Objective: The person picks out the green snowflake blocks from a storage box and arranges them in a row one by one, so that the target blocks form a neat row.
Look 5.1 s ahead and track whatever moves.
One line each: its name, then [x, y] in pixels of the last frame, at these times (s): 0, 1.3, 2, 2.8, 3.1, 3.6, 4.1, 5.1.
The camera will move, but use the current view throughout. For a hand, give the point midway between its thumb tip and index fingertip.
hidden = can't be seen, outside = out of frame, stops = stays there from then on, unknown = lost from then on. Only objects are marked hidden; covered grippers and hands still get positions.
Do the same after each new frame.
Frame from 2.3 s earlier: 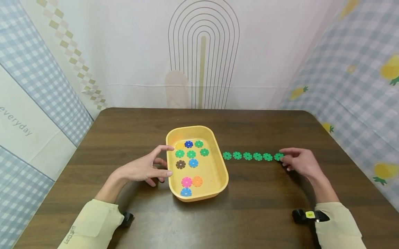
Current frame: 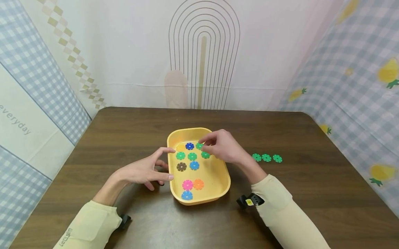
right hand: [202, 147] [185, 153] [184, 154] [184, 155] [184, 155] [184, 155] [184, 157] [182, 152]

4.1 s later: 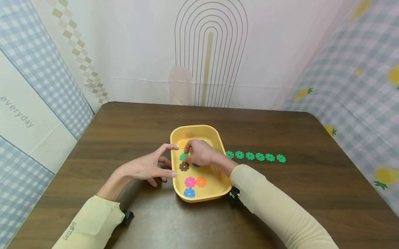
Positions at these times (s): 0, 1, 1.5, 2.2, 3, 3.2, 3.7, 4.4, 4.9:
green snowflake block: [184, 157] [183, 150] [187, 143] [203, 137] [235, 139] [242, 140] [255, 140] [267, 142] [279, 145]
right hand: [186, 157] [183, 152] [188, 144] [205, 136] [237, 140] [244, 141] [258, 141] [271, 142] [282, 144]

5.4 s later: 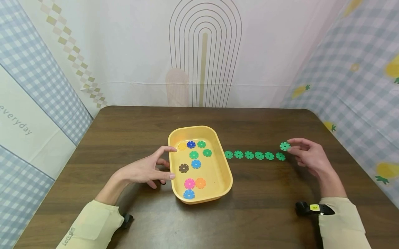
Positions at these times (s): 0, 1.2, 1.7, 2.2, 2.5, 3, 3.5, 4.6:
green snowflake block: [285, 147] [291, 155] stops
right hand: [287, 146] [294, 154] [294, 154] [295, 153] [294, 142] [265, 123] [225, 132] [192, 149]

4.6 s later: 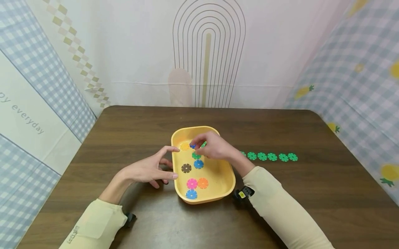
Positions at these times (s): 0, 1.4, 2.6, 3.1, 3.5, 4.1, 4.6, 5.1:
green snowflake block: [196, 156] [196, 155] [191, 148] [195, 141] [203, 137] [227, 136] [248, 136] [263, 139]
right hand: [195, 149] [196, 155] [191, 149] [196, 142] [203, 137] [229, 136] [248, 136] [265, 140]

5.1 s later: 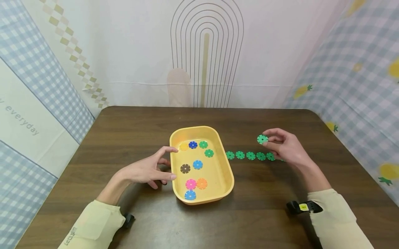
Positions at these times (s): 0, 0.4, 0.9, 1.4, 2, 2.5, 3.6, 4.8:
green snowflake block: [262, 139] [272, 140] [278, 142] [290, 144] [303, 151] [303, 155] stops
right hand: [264, 139] [274, 140] [279, 141] [291, 144] [303, 151] [304, 155] [291, 133] [212, 148]

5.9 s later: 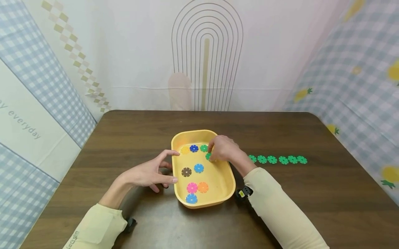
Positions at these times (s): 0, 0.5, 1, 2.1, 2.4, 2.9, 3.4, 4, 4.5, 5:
green snowflake block: [209, 156] [210, 156] [212, 157] [221, 141] [222, 139] [229, 138] [242, 140] [263, 143] [288, 145] [309, 150]
right hand: [211, 157] [213, 157] [214, 155] [225, 139] [226, 138] [230, 138] [244, 140] [265, 142] [289, 144] [308, 149]

